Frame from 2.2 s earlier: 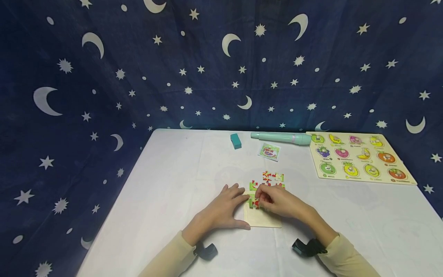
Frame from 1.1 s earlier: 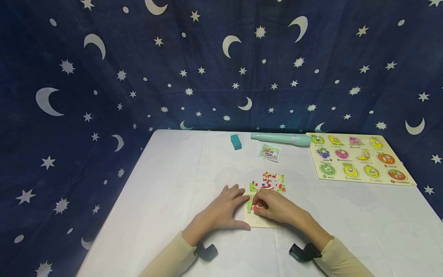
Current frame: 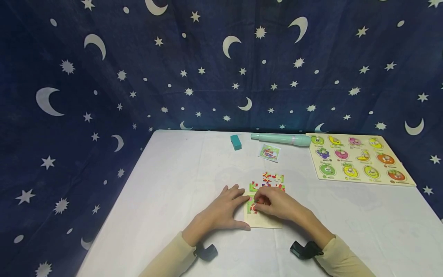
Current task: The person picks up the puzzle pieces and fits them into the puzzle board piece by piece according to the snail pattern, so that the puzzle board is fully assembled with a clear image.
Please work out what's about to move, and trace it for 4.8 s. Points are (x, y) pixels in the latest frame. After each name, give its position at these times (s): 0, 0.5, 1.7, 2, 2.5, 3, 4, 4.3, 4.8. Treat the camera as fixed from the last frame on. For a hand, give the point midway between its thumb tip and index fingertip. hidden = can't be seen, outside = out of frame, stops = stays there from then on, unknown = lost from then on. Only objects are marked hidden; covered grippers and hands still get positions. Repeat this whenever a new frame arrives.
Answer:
right hand: (257, 207) (262, 197) (270, 178) stops

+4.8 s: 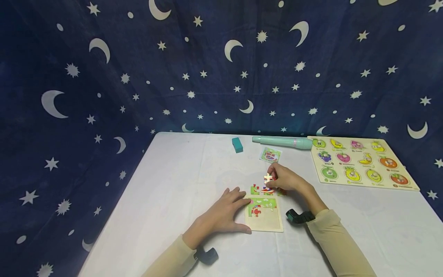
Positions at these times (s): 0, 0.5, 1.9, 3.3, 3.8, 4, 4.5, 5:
red and white puzzle piece with center of snail shell: (269, 178) (267, 178) (267, 194) (263, 212) stops
right hand: (270, 180) (270, 179) (271, 193) (264, 212) (265, 213) (265, 208) (273, 191) (284, 181)

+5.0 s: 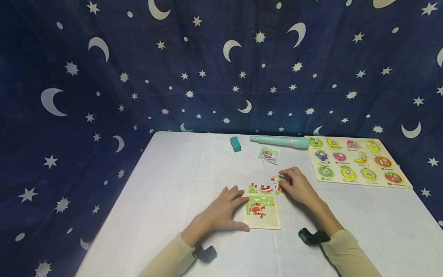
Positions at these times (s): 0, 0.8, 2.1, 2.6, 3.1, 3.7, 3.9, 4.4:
green and cream puzzle piece with snail face: (277, 180) (277, 181) (277, 188) (272, 201) (271, 210) stops
right hand: (282, 179) (283, 180) (279, 188) (277, 200) (274, 209) (271, 210) stops

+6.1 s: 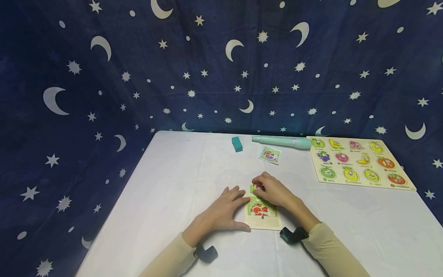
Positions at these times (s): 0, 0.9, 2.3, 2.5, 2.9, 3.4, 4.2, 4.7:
green corner puzzle piece with a red patch: (254, 189) (255, 189) (253, 217) (253, 218) stops
right hand: (255, 188) (257, 187) (256, 213) (256, 214) (255, 216) (255, 217) (255, 213) (259, 205)

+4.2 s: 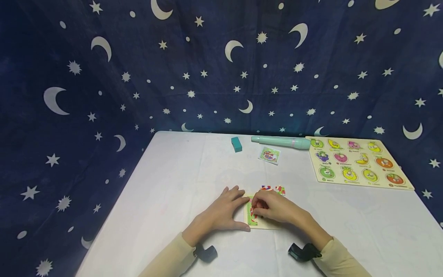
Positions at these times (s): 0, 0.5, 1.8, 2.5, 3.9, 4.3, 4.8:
right hand: (255, 212) (258, 205) (261, 210) (267, 206) (268, 190) (268, 189) (268, 195)

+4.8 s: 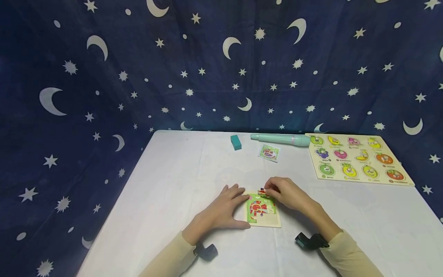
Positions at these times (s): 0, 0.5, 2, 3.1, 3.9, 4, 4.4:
red and purple striped puzzle piece: (264, 192) (262, 210) (262, 218) stops
green corner puzzle piece with red and cream markings: (280, 187) (280, 187) (280, 187) (281, 188) (280, 192) (279, 196) (275, 207)
right hand: (267, 193) (265, 207) (262, 211) (280, 189) (282, 190) (281, 193) (276, 204)

